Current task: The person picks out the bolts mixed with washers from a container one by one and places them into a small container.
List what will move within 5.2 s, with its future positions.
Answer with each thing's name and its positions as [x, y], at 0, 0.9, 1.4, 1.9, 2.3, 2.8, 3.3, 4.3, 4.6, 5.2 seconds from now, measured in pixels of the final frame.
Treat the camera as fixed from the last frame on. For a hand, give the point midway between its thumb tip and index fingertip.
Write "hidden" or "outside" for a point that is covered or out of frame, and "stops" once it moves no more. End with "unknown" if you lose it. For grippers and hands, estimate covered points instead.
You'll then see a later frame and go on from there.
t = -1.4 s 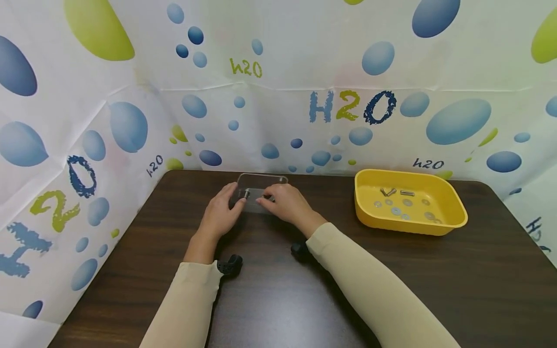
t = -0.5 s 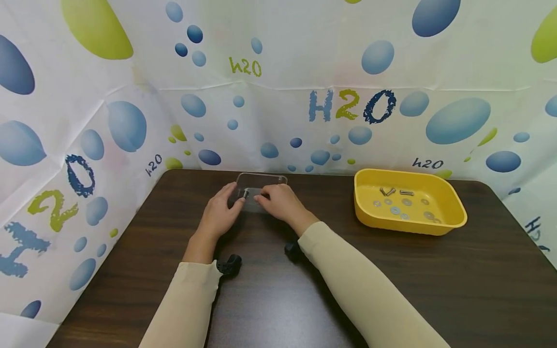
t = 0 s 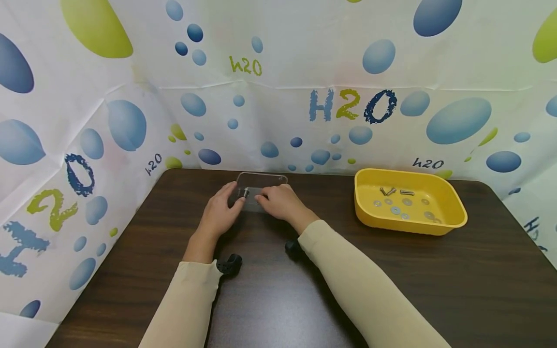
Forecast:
short silver bolt: [257, 198] hidden hidden hidden hidden [263, 208] stops
right hand: [251, 199] [254, 200] [254, 200] [252, 199] [252, 197] [259, 191] [286, 181] [364, 178] [380, 181] [388, 185]

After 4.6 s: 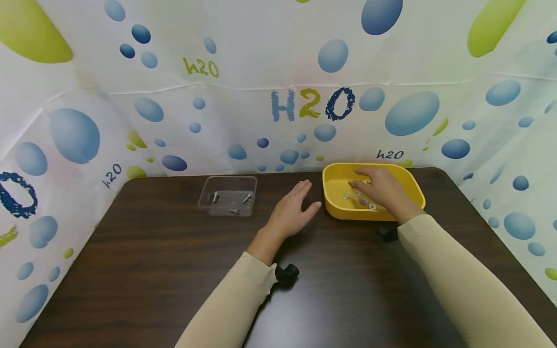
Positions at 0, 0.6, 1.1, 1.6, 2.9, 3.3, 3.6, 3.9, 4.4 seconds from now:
left hand: [309, 192] [326, 194] stops
right hand: [346, 177] [355, 180] [352, 186] [350, 188] [353, 196] [355, 195] [357, 191] [355, 191] [354, 196]

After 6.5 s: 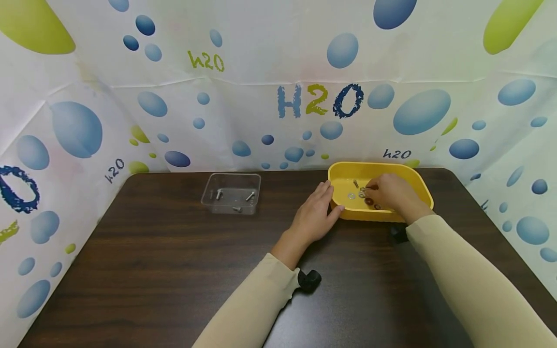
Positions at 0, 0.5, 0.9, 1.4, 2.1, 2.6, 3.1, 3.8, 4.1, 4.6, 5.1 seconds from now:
silver bolt: [364, 189] [358, 182] [356, 181] [348, 180] [326, 174] [291, 177] [266, 182] [238, 190] [231, 193] [227, 198] [225, 199]
right hand: [358, 193] [352, 186] [350, 184] [343, 182] [320, 177] [284, 179] [259, 184] [231, 192] [223, 194] [218, 200] [217, 204]

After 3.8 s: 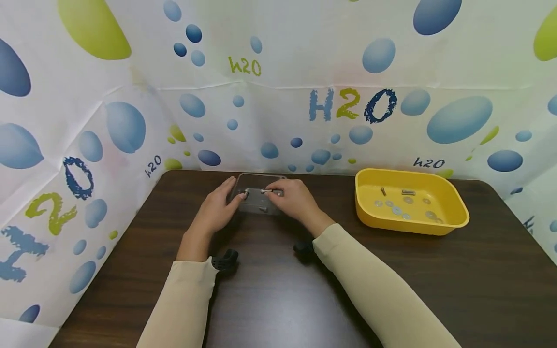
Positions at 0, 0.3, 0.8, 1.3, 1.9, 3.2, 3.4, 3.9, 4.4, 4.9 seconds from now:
silver bolt: [266, 190] [260, 193] [256, 197] [254, 199] hidden hidden hidden [272, 197] stops
right hand: [259, 192] [252, 194] [247, 199] [245, 202] [247, 201] [247, 200] [248, 195] [269, 185] [314, 173] [360, 175]

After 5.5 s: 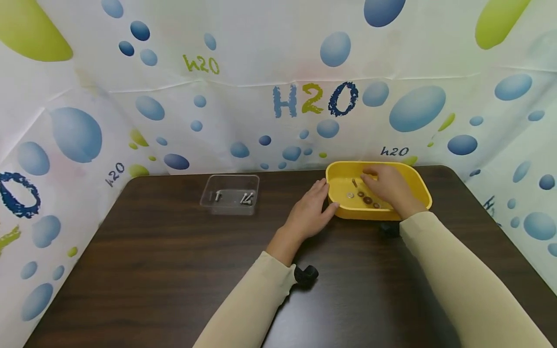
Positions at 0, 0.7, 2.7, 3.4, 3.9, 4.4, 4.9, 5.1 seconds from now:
right hand: [356, 174] [369, 186] [361, 186] stops

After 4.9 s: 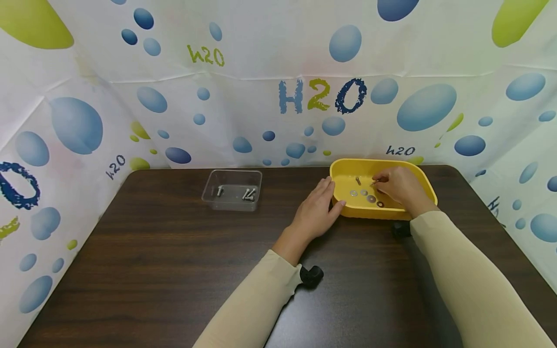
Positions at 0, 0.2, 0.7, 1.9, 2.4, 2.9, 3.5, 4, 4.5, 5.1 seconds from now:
long silver bolt: [375, 183] [374, 183] [375, 181] [371, 177] [365, 176] [353, 174] [317, 167] [281, 169] [255, 177] [239, 196]
right hand: [366, 184] [367, 183] [366, 182] [365, 183] [358, 180] [346, 175] [312, 169] [275, 171] [250, 179] [233, 197]

